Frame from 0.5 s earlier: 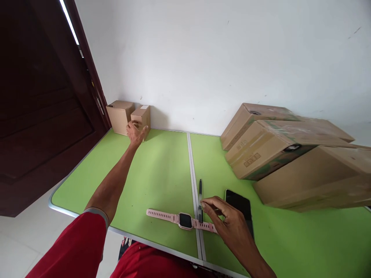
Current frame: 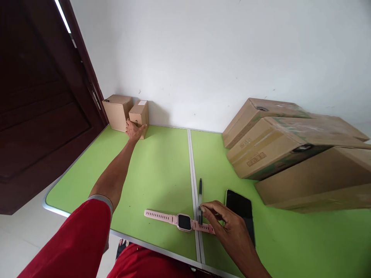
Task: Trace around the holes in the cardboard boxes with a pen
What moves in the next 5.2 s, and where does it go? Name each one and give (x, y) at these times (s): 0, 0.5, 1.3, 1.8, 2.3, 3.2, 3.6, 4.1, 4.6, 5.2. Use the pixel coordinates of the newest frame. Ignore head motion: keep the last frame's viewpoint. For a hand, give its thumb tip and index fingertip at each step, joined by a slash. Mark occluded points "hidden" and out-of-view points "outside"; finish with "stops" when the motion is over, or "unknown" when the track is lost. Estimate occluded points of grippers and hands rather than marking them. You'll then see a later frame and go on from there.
cardboard box with white label: (139, 118) (149, 153) (185, 206) (202, 213) (204, 213) (202, 226) (203, 251) (203, 237) (208, 236) (224, 247)
left hand: (141, 123)/(134, 120) (142, 155)/(137, 149) (161, 230)/(155, 187) (181, 230)/(160, 183) (171, 224)/(152, 183) (171, 220)/(163, 189) (169, 212)/(166, 166) (164, 173)/(167, 173) (166, 183)/(164, 184) (176, 212)/(171, 185)
right hand: (203, 207)/(200, 214) (199, 204)/(194, 204) (197, 224)/(187, 197) (202, 238)/(193, 202) (210, 241)/(200, 202) (220, 229)/(204, 214) (221, 228)/(199, 219) (234, 213)/(195, 210) (234, 211)/(212, 218) (237, 219)/(221, 231)

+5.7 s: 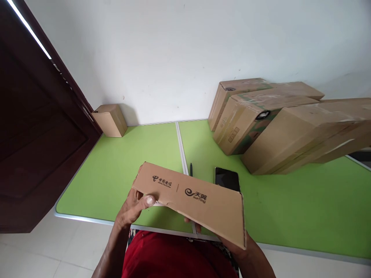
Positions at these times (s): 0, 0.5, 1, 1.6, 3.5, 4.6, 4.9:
cardboard box with white label: (187, 200) (176, 194) (177, 186) (185, 175) (173, 184) (180, 171) (186, 186)

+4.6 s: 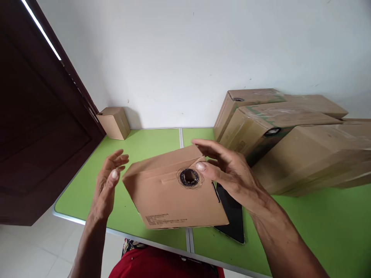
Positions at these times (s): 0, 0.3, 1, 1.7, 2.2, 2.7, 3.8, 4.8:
cardboard box with white label: (174, 188) (178, 206) (158, 177) (131, 184) (125, 183) (140, 188) (158, 199) (160, 202)
black pen: hidden hidden hidden hidden (187, 193) (235, 164) (180, 223) (198, 219)
left hand: (118, 170)/(126, 153) (168, 199)/(166, 172) (142, 174)/(137, 168) (125, 186)/(121, 179) (117, 184)/(116, 180) (123, 187)/(125, 181) (142, 200)/(143, 188) (143, 199)/(144, 188)
right hand: (191, 163)/(187, 146) (170, 174)/(164, 150) (147, 170)/(188, 142) (168, 170)/(180, 149) (188, 194)/(184, 194) (207, 164)/(213, 170) (168, 209)/(159, 205) (182, 195)/(176, 190)

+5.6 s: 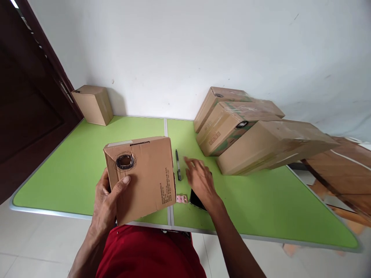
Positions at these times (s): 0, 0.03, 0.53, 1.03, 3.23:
cardboard box with white label: (142, 179) (142, 179) (150, 183) (148, 183) hidden
black smartphone: (197, 198) (197, 198) (199, 188) (193, 186) (120, 198)
left hand: (132, 174)/(125, 169) (132, 174)/(125, 169) (138, 178)/(132, 170) (136, 178)/(130, 170) unknown
right hand: (189, 170)/(185, 161) (191, 171)/(191, 162) (198, 178)/(208, 181) (191, 182)/(200, 182) (188, 171)/(148, 181)

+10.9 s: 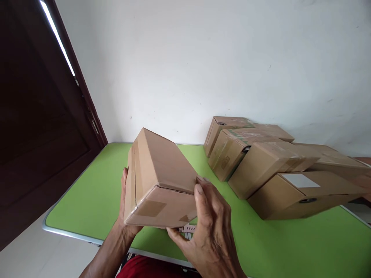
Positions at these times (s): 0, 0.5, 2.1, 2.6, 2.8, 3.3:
small taped cardboard box: (161, 181) (182, 181) (166, 184) (164, 184) (168, 176) (175, 177)
right hand: (174, 211)/(200, 186) (200, 217)/(218, 179) (174, 207)/(210, 169) (206, 209)/(199, 154) (205, 216)/(203, 154) (186, 201)/(224, 155)

